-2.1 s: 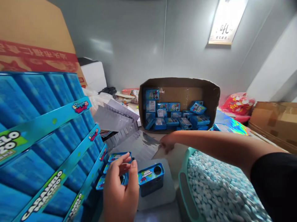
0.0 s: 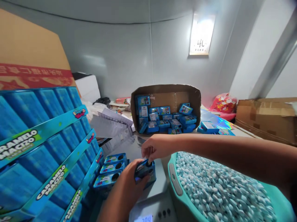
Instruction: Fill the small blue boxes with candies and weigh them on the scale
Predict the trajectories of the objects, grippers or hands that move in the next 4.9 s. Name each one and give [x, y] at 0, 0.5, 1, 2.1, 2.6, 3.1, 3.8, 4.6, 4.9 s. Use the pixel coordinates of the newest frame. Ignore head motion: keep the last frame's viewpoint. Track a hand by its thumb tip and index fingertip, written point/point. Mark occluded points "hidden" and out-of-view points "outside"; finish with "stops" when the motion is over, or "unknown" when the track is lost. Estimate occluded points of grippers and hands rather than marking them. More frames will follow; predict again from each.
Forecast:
left hand: [146, 174]/[147, 163] [151, 167]/[143, 154] [145, 162]/[139, 151] [140, 155]/[148, 155] [142, 155]/[148, 153] [148, 160]/[145, 154] [130, 156]/[119, 148] [138, 157]/[136, 151] [157, 169]/[160, 162]
right hand: [150, 161]/[146, 158] [188, 175]/[182, 165] [198, 175]/[192, 174] [151, 160]/[146, 162] [152, 155]/[151, 155] [199, 187]/[189, 181] [192, 172]/[193, 177] [193, 166]/[191, 170] [193, 168]/[191, 169]

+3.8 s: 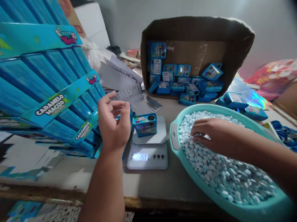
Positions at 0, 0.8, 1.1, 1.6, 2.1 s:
left hand: [127, 103]/[117, 93] [138, 108]/[137, 102] [156, 123]/[160, 117] [199, 155]/[202, 147] [198, 150]/[203, 149]
right hand: [194, 136]/[193, 141] [197, 131]/[193, 135] [196, 133]/[194, 134] [204, 118]/[202, 118] [203, 122]/[200, 121]

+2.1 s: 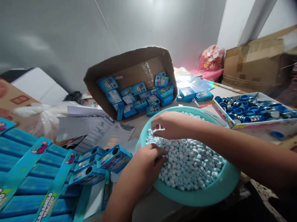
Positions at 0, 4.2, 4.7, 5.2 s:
left hand: [163, 159]/[168, 155] [166, 161]/[166, 163] [137, 151]/[140, 148] [109, 146]/[111, 141]

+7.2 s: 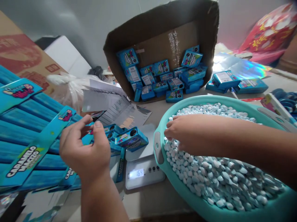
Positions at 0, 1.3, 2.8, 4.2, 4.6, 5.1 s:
small blue candy box: [132, 139] [103, 160] [94, 153] stops
small blue candy box: hidden hidden [190, 104] [187, 122] stops
handful of pale blue candies: hidden hidden hidden [218, 122] [222, 110] [214, 113]
left hand: [101, 124]/[90, 115] [118, 152]/[114, 146] unknown

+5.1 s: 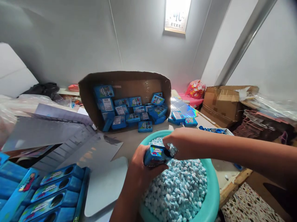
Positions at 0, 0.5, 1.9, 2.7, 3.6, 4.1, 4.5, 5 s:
small blue candy box: [156, 155] [158, 156] [163, 159] [161, 160] [160, 157] [161, 160] [162, 160] [164, 162]
handful of pale blue candies: [172, 149] [177, 138] [175, 146] [177, 149] hidden hidden hidden hidden
handful of pale blue candies: hidden hidden hidden hidden [176, 169] [177, 146] stops
left hand: [164, 165]/[153, 153] [164, 165]/[154, 153] [168, 166]/[159, 152] [167, 165]/[160, 153] [165, 163]/[157, 152] [165, 165]/[159, 152] [167, 167]/[157, 152] [169, 168]/[164, 156]
right hand: [179, 155]/[169, 150] [173, 150]/[170, 144] [176, 131]/[172, 140] [175, 135]/[170, 141] [167, 142]/[161, 149] [176, 134]/[176, 134] [180, 128]/[180, 133] [179, 126]/[179, 136]

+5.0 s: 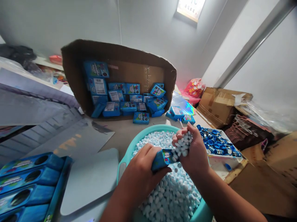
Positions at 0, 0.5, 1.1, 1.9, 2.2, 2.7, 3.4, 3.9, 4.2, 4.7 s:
small blue candy box: [163, 160] [162, 159] [162, 159] [164, 163] [163, 162] [160, 160] [154, 153] [152, 152] [151, 152] [107, 156]
handful of pale blue candies: [182, 146] [181, 148] [183, 150] [187, 149] [186, 148] [176, 152] hidden hidden hidden hidden
left hand: [167, 167]/[163, 153] [168, 166]/[163, 153] [166, 167]/[165, 151] [166, 169]/[167, 155] [166, 169]/[167, 154] [163, 165]/[161, 149] [159, 156]/[153, 146] [158, 156]/[149, 147] [158, 155]/[149, 145] [125, 156]/[104, 154]
right hand: [187, 123]/[185, 134] [185, 127]/[184, 137] [187, 130]/[185, 143] [190, 131]/[186, 143] [187, 133]/[184, 142] [186, 136]/[168, 147] [168, 146]/[165, 148] [165, 142]/[165, 141] [168, 143]/[165, 138] [165, 144]/[159, 140]

